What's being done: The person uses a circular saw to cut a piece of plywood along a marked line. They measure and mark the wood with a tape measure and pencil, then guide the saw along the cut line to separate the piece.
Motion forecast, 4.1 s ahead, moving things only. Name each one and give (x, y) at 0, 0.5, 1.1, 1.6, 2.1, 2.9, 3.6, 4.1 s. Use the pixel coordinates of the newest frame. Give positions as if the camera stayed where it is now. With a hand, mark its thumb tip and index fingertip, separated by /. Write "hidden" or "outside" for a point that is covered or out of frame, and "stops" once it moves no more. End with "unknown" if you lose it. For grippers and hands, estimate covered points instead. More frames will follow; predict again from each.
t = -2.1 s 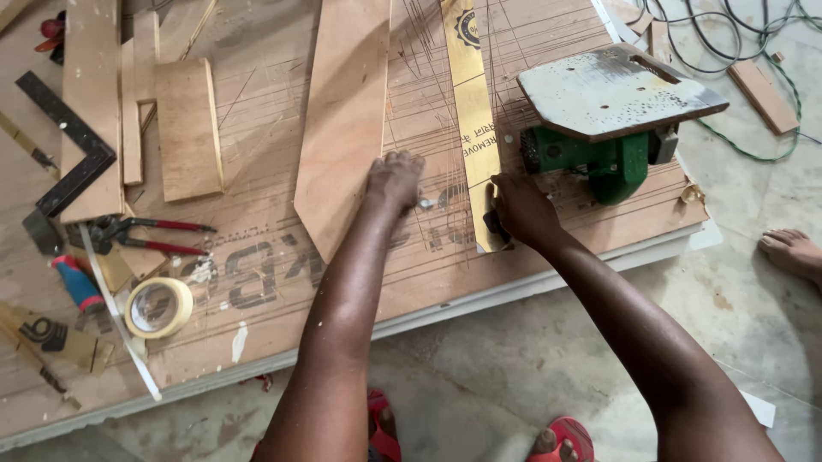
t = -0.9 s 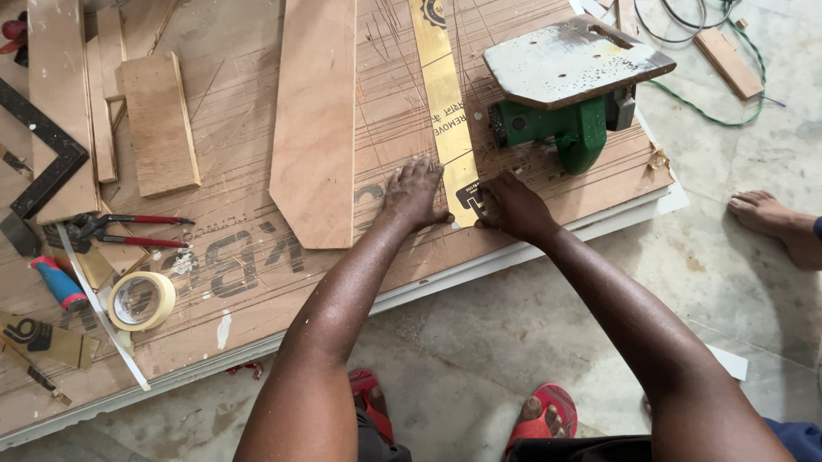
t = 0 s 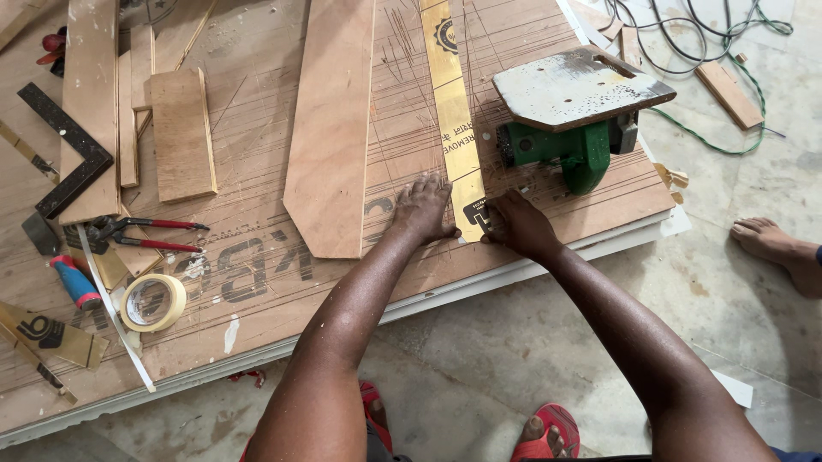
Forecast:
right hand: (484, 241)/(489, 206) (485, 241)/(488, 205) (486, 240)/(490, 206) (487, 237)/(492, 207) (488, 229)/(491, 211) (486, 233)/(490, 204) (489, 230)/(490, 211) (490, 213)/(492, 208)

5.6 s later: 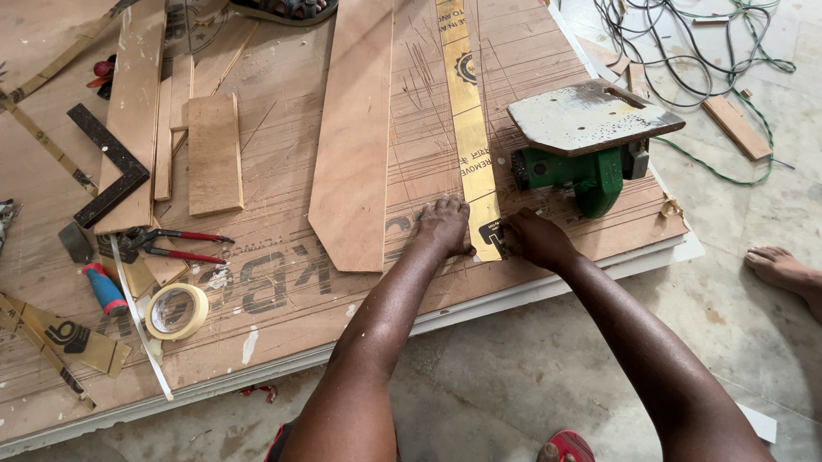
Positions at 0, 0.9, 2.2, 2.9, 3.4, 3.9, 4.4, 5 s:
long plywood plank with angled end: (356, 122) (356, 122) (355, 143) (375, 165) (419, 168) (448, 179) (464, 186) (468, 180)
left hand: (474, 255)/(463, 202) (472, 255)/(463, 204) (361, 206)/(319, 183) (354, 213)/(337, 217) (392, 214)/(375, 210) (409, 230)/(395, 222) stops
right hand: (507, 239)/(506, 226) (508, 244)/(504, 227) (499, 242)/(500, 227) (393, 281)/(402, 275) (437, 288)/(452, 262) (463, 297)/(480, 254) stops

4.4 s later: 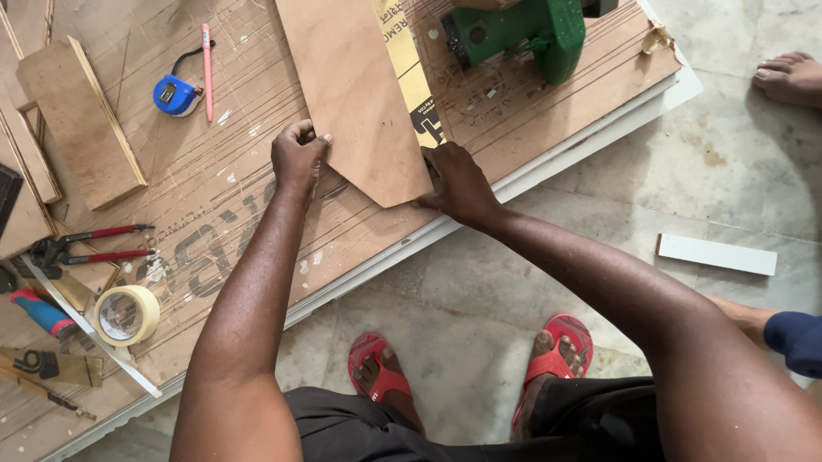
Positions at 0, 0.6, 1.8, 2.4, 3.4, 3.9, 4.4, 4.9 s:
long plywood plank with angled end: (349, 77) (340, 65) (346, 69) (347, 67) outside outside outside (312, 20)
green circular saw: (527, 28) (527, 28) (527, 28) (527, 28) (527, 28) outside outside (452, 69)
left hand: (329, 138)/(318, 123) (331, 142)/(319, 123) (330, 143)/(315, 123) (337, 147)/(323, 100) (390, 93)/outside (381, 97)/outside (380, 96)/(353, 6) (379, 97)/(353, 11)
right hand: (416, 205)/(420, 150) (415, 205)/(418, 149) (414, 206)/(416, 151) (416, 207)/(418, 155) (528, 112)/(518, 106) (561, 59)/(545, 52) outside (510, 57)/(510, 47)

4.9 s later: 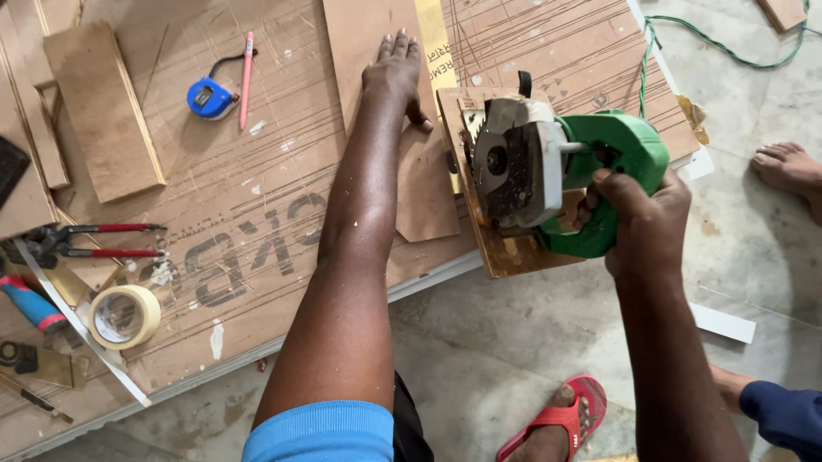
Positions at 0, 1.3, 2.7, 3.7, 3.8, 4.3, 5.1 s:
long plywood plank with angled end: (370, 45) (366, 80) (371, 54) (379, 44) (378, 43) (377, 38) (377, 35)
green circular saw: (552, 180) (531, 225) (535, 221) (533, 196) (532, 194) (531, 185) (524, 164)
right hand: (607, 176)/(607, 162) (542, 268)/(546, 255) (541, 277)/(545, 268) (536, 243)/(539, 233) (536, 240)/(538, 231) (534, 230)/(536, 220) (528, 208)/(530, 195)

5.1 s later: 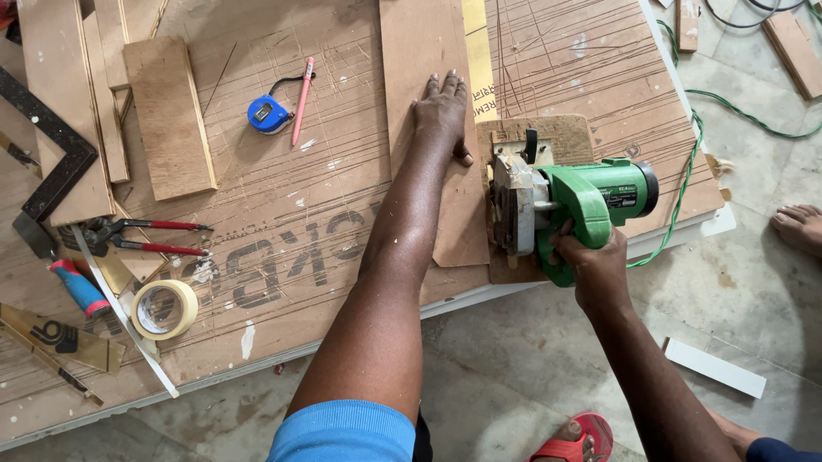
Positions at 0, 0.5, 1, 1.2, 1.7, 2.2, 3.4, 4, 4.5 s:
green circular saw: (560, 200) (557, 184) (556, 171) (556, 166) (550, 147) (545, 133) (542, 110) (541, 100) (541, 94)
left hand: (466, 164)/(460, 77) (460, 152)/(461, 76) (457, 143)/(461, 74) (456, 140)/(460, 74) (450, 135)/(457, 73) (442, 123)/(457, 73) (442, 128)/(456, 72) (442, 140)/(460, 76) (443, 144)/(459, 77)
right hand: (560, 243)/(564, 230) (558, 223)/(560, 213) (557, 207)/(559, 198) (556, 200)/(558, 190) (548, 179)/(552, 167) (545, 163)/(547, 150) (538, 133)/(541, 121) (539, 122)/(542, 109) (538, 113)/(542, 102)

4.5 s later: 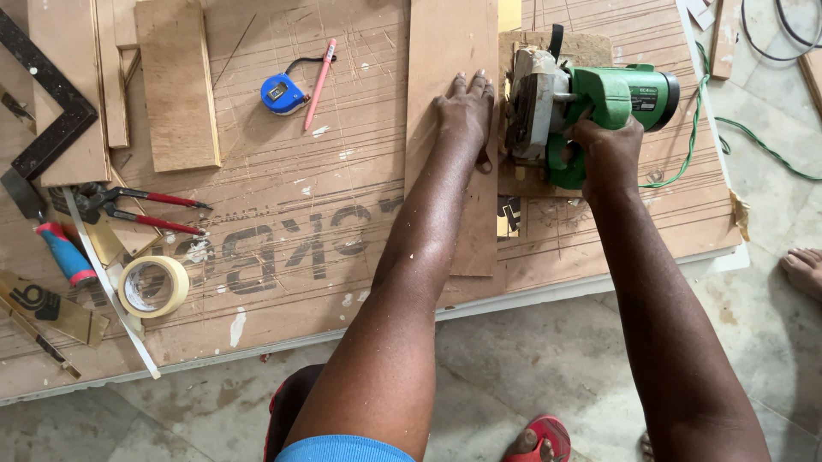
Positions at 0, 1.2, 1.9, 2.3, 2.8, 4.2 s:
long plywood plank with angled end: (451, 64) (456, 57) (461, 46) (466, 40) (465, 44) (446, 22)
green circular saw: (581, 109) (588, 85) (593, 81) (599, 73) (597, 68) (593, 31)
left hand: (464, 143)/(489, 76) (475, 177)/(475, 123) (490, 187)/(492, 97) (495, 190)/(481, 111) (498, 184)/(480, 111) (475, 103)/(484, 4)
right hand: (574, 127)/(581, 117) (578, 103)/(586, 94) (579, 101)/(588, 92) (580, 106)/(588, 99) (580, 101)/(589, 93) (580, 67)/(589, 56)

